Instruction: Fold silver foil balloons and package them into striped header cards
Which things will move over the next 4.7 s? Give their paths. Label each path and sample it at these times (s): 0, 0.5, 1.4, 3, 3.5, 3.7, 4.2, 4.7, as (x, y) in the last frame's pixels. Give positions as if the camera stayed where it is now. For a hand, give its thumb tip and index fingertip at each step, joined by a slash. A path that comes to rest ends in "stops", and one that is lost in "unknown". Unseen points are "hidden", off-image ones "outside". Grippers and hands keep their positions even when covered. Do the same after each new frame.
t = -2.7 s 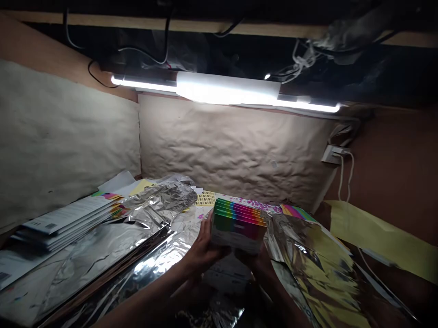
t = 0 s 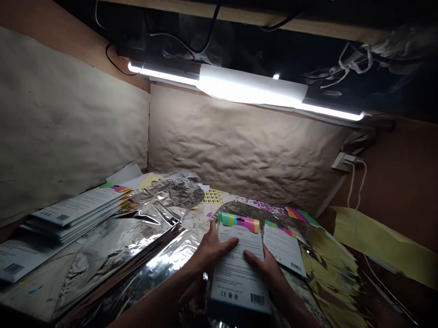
stack of striped header card packs: (239, 266) (230, 252) stops
wide white paper strip: hidden hidden hidden (148, 186) (142, 176) (160, 172) (191, 188) (183, 188)
silver foil balloon: (127, 235) (127, 235) (140, 221) (135, 218) (138, 218) (137, 217) (135, 222) (135, 222)
left hand: (238, 239)/(224, 218) (213, 208)/(212, 203) (174, 195)/(173, 190) (189, 197)/(189, 197) (190, 199)/(189, 190) (192, 191)/(187, 183) (188, 187)/(179, 186) (188, 189)/(181, 182)
right hand: (246, 250)/(246, 239) (242, 226)/(250, 209) (199, 202)/(202, 203) (152, 176)/(155, 177) (149, 154)/(151, 156) (171, 155)/(171, 150) (199, 191)/(201, 185) (194, 191)/(191, 189)

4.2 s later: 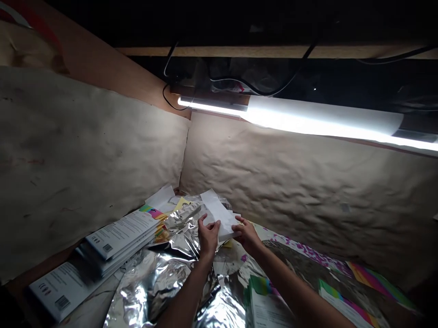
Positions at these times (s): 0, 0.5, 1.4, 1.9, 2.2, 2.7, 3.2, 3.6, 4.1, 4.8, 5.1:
stack of striped header card packs: (268, 308) (268, 308) (268, 308) (268, 308) (268, 308) (268, 308) (268, 308) (268, 308) outside outside (288, 315)
wide white paper strip: (219, 213) (212, 213) (204, 214) (208, 223) stops
long white paper band: hidden hidden hidden hidden (238, 214) (298, 233) outside outside outside (312, 314) (322, 312)
left hand: (221, 220)/(210, 215) (221, 223)/(213, 212) (220, 230)/(222, 218) (214, 220)/(204, 207) (215, 220)/(207, 206) (228, 219)/(223, 206) outside/(298, 320) outside outside outside/(251, 270) (296, 296)/(281, 277)
right hand: (233, 226)/(234, 217) (228, 227)/(224, 223) (220, 237)/(216, 236) unknown

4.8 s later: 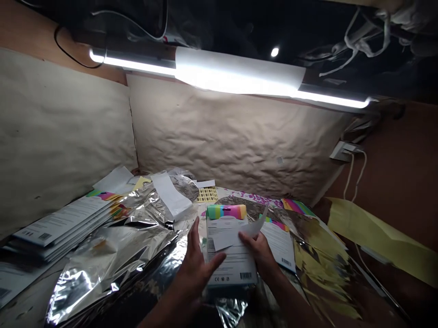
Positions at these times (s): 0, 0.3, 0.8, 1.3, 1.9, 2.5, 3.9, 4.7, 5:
stack of striped header card packs: (229, 248) (231, 240) (229, 235) (226, 235) (219, 230) (221, 234) (221, 228) (223, 238) (223, 241)
long white paper band: (240, 233) (247, 230) (258, 232) (263, 233) (251, 222) (226, 234) (227, 229) (227, 236) (227, 239)
small piece of tape: hidden hidden (205, 233) (204, 230) (197, 227) (197, 230) (199, 225) (201, 228) (200, 229)
left hand: (222, 251)/(200, 219) (226, 225)/(224, 218) (228, 244)/(222, 222) (226, 237)/(220, 223) (219, 224)/(211, 217) (221, 236)/(214, 227) (223, 231)/(216, 221) (223, 236)/(219, 228) (223, 237)/(219, 230)
right hand: (241, 231)/(239, 226) (247, 228)/(247, 216) (249, 237)/(241, 221) (248, 230)/(244, 219) (250, 228)/(251, 220) (240, 233)/(254, 207) (238, 233)/(240, 220) (231, 246)/(232, 236) (231, 248)/(232, 240)

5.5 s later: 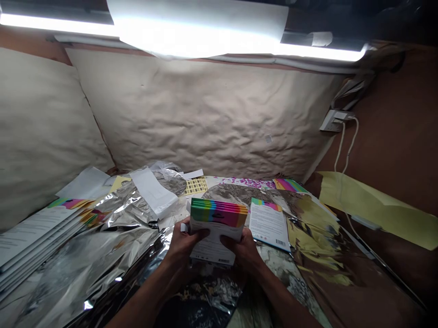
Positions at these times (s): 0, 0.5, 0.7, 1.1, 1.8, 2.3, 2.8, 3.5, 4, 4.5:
stack of striped header card packs: (216, 233) (219, 232) (219, 236) (220, 233) (226, 225) (224, 229) (221, 230) (219, 227) stops
long white paper band: (216, 231) (218, 229) (217, 233) (218, 230) (228, 218) (227, 219) (221, 224) stops
left hand: (210, 231)/(206, 224) (212, 230)/(207, 228) (213, 231)/(208, 229) (212, 230)/(211, 225) (190, 213)/(188, 209) (201, 219)/(206, 226) (207, 223)/(208, 223) (205, 220)/(207, 220) (207, 225)/(207, 222) (208, 224)/(208, 219)
right hand: (220, 241)/(217, 230) (220, 243)/(220, 226) (220, 243)/(219, 226) (221, 242)/(219, 226) (232, 227)/(230, 217) (232, 224)/(228, 216) (225, 233)/(222, 224) (227, 226)/(224, 219) stops

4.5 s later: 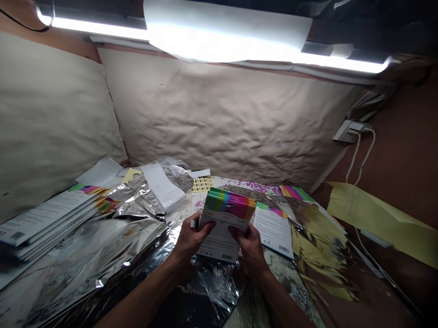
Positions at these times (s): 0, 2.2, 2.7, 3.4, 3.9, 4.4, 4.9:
stack of striped header card packs: (224, 225) hidden hidden (218, 229) (218, 228) (218, 227) (219, 233)
small piece of tape: (194, 223) hidden hidden hidden (224, 222) (218, 223) hidden
right hand: (231, 227)/(231, 221) (186, 232)/(182, 229) (189, 231)/(181, 227) (205, 208)/(209, 211) (223, 227)/(228, 230) (220, 225)/(227, 229) (222, 223)/(225, 216)

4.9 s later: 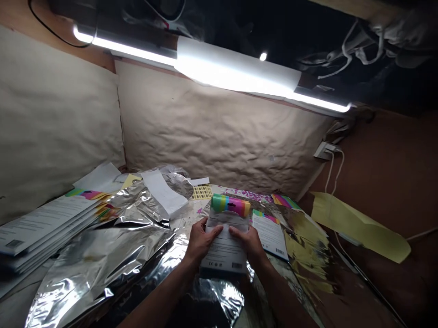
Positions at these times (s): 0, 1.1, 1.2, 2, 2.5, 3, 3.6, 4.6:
stack of striped header card packs: (227, 237) (219, 234) (227, 233) (232, 237) (230, 237) (228, 237) (224, 265) (224, 265)
long white paper band: (227, 226) hidden hidden (231, 228) (230, 235) (228, 232) (220, 251) hidden
yellow backing sheet: (359, 225) (359, 225) (359, 225) (359, 225) (359, 225) (359, 225) (359, 225) (323, 201)
left hand: (223, 225)/(221, 221) (225, 232)/(220, 228) (237, 241)/(227, 228) (229, 238)/(227, 233) (225, 238)/(225, 232) (227, 236)/(225, 230) (213, 238)/(204, 215) (225, 235)/(228, 233)
right hand: (231, 227)/(230, 221) (227, 249)/(227, 223) (225, 259)/(228, 221) (252, 225)/(255, 207) (254, 235)/(258, 217) (250, 234)/(249, 218) (248, 234)/(245, 233) (317, 239)/(314, 226)

